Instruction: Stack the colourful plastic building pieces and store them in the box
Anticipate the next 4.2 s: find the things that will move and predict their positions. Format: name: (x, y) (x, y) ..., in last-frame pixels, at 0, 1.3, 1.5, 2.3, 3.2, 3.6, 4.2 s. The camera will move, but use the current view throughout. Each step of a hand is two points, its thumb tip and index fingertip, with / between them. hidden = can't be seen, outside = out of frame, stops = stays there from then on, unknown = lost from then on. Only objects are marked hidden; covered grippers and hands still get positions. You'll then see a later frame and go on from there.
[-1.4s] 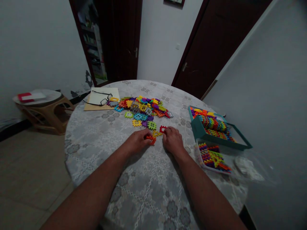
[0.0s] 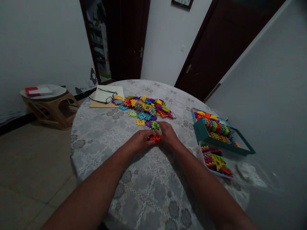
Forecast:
green square building piece: (155, 125) (155, 135) (156, 136) (155, 136) (155, 136) hidden hidden
grey square building piece: hidden (154, 125) (154, 125) (156, 126) (160, 134) hidden hidden
left hand: (154, 143)/(156, 142) (152, 142)/(155, 136) (152, 142)/(156, 138) (153, 143)/(157, 140) (153, 143)/(156, 137) (152, 142)/(156, 133) (153, 142)/(158, 130)
right hand: (157, 131)/(156, 123) (161, 138)/(155, 135) (161, 138)/(156, 135) (157, 130)/(154, 124) (167, 135)/(165, 137) (162, 138)/(161, 139) (159, 139)/(157, 139)

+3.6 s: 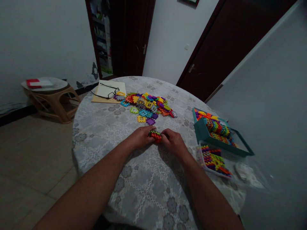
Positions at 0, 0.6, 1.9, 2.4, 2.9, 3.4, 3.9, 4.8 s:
stack of orange, red, green and grey pieces: (156, 135) (156, 135) (158, 134) (158, 134) (242, 122) hidden hidden hidden
left hand: (153, 140)/(157, 131) (153, 139)/(159, 127) (155, 138)/(159, 128) (158, 138)/(158, 127) (159, 135)/(158, 129) (155, 131)/(154, 129) (156, 132)/(154, 130) (148, 123)/(148, 122)
right hand: (163, 135)/(161, 137) (160, 136)/(158, 136) (156, 138)/(155, 134) (155, 139)/(160, 136) (239, 124)/(240, 126) (234, 132)/(238, 132) (238, 126)/(233, 132) unknown

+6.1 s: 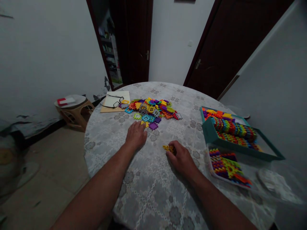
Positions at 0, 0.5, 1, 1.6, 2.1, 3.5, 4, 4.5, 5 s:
yellow triangular building piece: (168, 148) (166, 149) (164, 150) (164, 150) (164, 150) (166, 147) (175, 140) (229, 153) hidden
yellow square building piece: (145, 124) (152, 135) (152, 135) (151, 135) (151, 135) (153, 137) (150, 133) stops
left hand: (145, 131)/(146, 125) (150, 136)/(152, 134) (147, 132)/(148, 133) (147, 132)/(148, 133) (147, 132)/(148, 133) (156, 141)/(152, 135) (153, 136)/(150, 131) (153, 135)/(153, 128) (147, 133)/(152, 124)
right hand: (169, 152)/(169, 148) (169, 150)/(166, 147) (168, 150)/(164, 148) (168, 150)/(165, 148) (168, 150)/(165, 149) (170, 147)/(166, 143) (179, 143)/(176, 139) (240, 153)/(236, 152) (179, 145)/(176, 140)

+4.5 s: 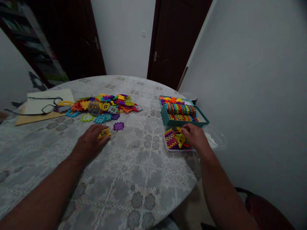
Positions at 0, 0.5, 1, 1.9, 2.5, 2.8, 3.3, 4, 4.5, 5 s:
purple square building piece: (118, 127) (118, 127) (118, 130) (116, 137) (102, 136) (101, 134) (96, 134) (96, 132) (106, 140) (106, 141)
left hand: (111, 135)/(110, 128) (104, 135)/(107, 123) (101, 136)/(104, 126) (96, 136)/(100, 126) (97, 135)/(104, 133) (99, 138)/(105, 135) (91, 138)/(98, 135) (91, 137)/(97, 134) (101, 143)/(107, 141) (102, 143)/(105, 142)
right hand: (186, 129)/(185, 129) (136, 137)/(134, 133) (120, 129)/(122, 127) (120, 133)/(120, 131) (109, 134)/(107, 135) (109, 133)/(107, 130) (105, 112)/(108, 103) (108, 126)/(108, 119) (127, 128)/(125, 123) (135, 131)/(134, 127)

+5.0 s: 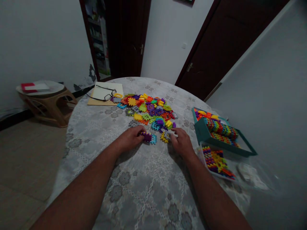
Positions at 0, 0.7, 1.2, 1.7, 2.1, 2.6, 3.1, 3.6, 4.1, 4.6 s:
purple square building piece: (147, 137) (148, 139) (147, 137) (146, 140) (151, 141) (152, 143) stops
yellow square building piece with holes: (165, 137) (170, 132) (165, 133) (165, 133) (165, 133) (166, 133) (170, 130) (166, 130) (152, 138) (152, 136)
light grey square building piece: (172, 134) (177, 129) (175, 131) hidden hidden hidden hidden (161, 132) stops
left hand: (143, 138)/(145, 137) (146, 140)/(148, 139) (144, 138)/(146, 134) (145, 141)/(147, 139) (147, 140)/(150, 135) (148, 142)/(152, 139) (149, 143)/(152, 141) (150, 144)/(152, 142) (149, 143)/(152, 140) (148, 143)/(154, 136)
right hand: (171, 136)/(169, 131) (175, 132)/(174, 128) (173, 134)/(172, 127) (157, 140)/(155, 140) (158, 139)/(156, 141) (164, 135)/(166, 131) (172, 132)/(169, 133) (170, 131)/(167, 132) (158, 139)/(154, 140) (159, 138)/(157, 139)

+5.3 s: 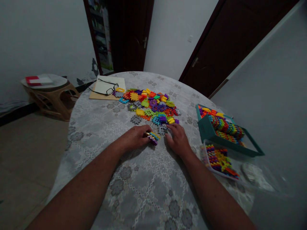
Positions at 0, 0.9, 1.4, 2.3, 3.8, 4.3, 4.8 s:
light grey square building piece: (163, 130) (165, 136) (171, 129) (154, 134) stops
left hand: (151, 140)/(152, 137) (152, 141)/(154, 138) (151, 140)/(155, 133) (150, 139)/(155, 131) (150, 139)/(156, 134) (149, 140)/(156, 134) (149, 138)/(155, 128)
right hand: (167, 134)/(165, 127) (164, 139)/(166, 136) (171, 130)/(169, 128) (161, 139)/(157, 138) (162, 133)/(158, 132) (161, 136)/(158, 131) (158, 138)/(156, 129)

